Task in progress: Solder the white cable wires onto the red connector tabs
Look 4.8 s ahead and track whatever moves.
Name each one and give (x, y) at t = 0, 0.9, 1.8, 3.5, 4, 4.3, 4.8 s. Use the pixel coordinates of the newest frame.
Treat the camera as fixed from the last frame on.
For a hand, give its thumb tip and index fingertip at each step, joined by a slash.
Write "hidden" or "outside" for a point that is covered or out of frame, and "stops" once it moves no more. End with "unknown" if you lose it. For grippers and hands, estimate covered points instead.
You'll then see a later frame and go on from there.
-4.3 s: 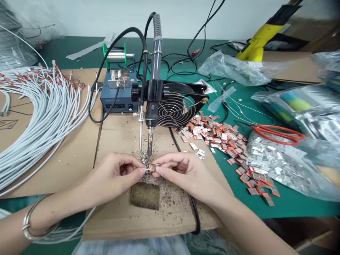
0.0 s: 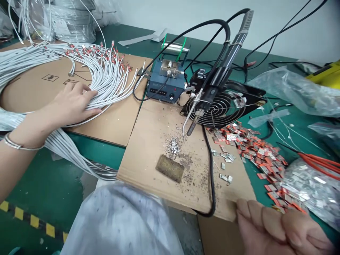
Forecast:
white cable: hidden hidden hidden hidden hidden (214, 109) (177, 211)
left hand: (100, 110)/(96, 92) (170, 93)/(167, 96) (170, 93)/(167, 98) unknown

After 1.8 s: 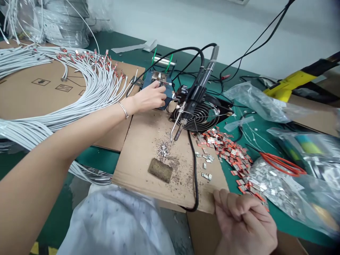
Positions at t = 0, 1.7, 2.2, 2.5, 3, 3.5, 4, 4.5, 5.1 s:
white cable: hidden hidden hidden (191, 125) (167, 208) (167, 220) (158, 217) (159, 209) (156, 212)
right hand: (232, 205)/(240, 214) (237, 204)/(241, 216) (240, 204)/(243, 218) (239, 206)/(243, 219) (177, 206)/(173, 205) (203, 209)/(198, 228) (164, 217)/(162, 219) (164, 210)/(163, 220) (158, 215)/(160, 213)

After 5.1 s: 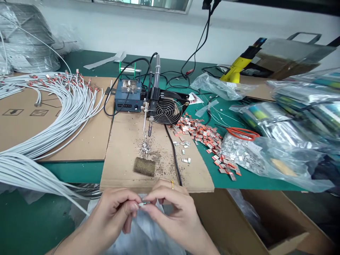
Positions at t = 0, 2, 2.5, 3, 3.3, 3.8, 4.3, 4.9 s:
white cable: (141, 205) (133, 155) (137, 150) (140, 146) (142, 143) (145, 144) stops
left hand: (139, 198)/(135, 217) (135, 156)/(133, 156) unknown
right hand: (142, 206)/(143, 204) (178, 137)/(180, 141) (180, 134)/(180, 135) (154, 146)/(151, 144) (151, 143)/(151, 144) (151, 142)/(149, 142) (151, 138)/(151, 141) (152, 139)/(152, 141)

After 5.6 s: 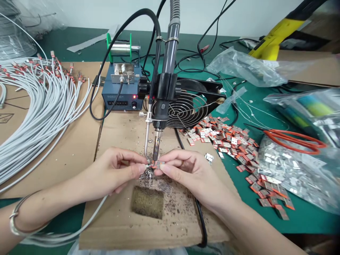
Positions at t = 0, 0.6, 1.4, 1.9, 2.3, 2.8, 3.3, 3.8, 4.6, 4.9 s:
white cable: (146, 166) (145, 165) (145, 166) (133, 168) stops
left hand: (149, 167)/(147, 173) (149, 165)/(147, 171) (148, 167)/(145, 174) (148, 168)/(141, 173) stops

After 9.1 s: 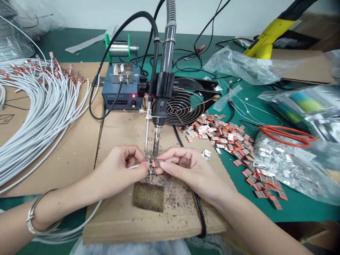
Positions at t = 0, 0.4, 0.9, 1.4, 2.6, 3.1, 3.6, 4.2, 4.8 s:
right hand: (158, 165)/(157, 162) (159, 165)/(157, 162) (160, 166)/(157, 162) (159, 167)/(158, 164) (234, 221)/(219, 214) (259, 234)/(246, 235) (252, 234)/(243, 234) outside/(158, 254) outside/(169, 246)

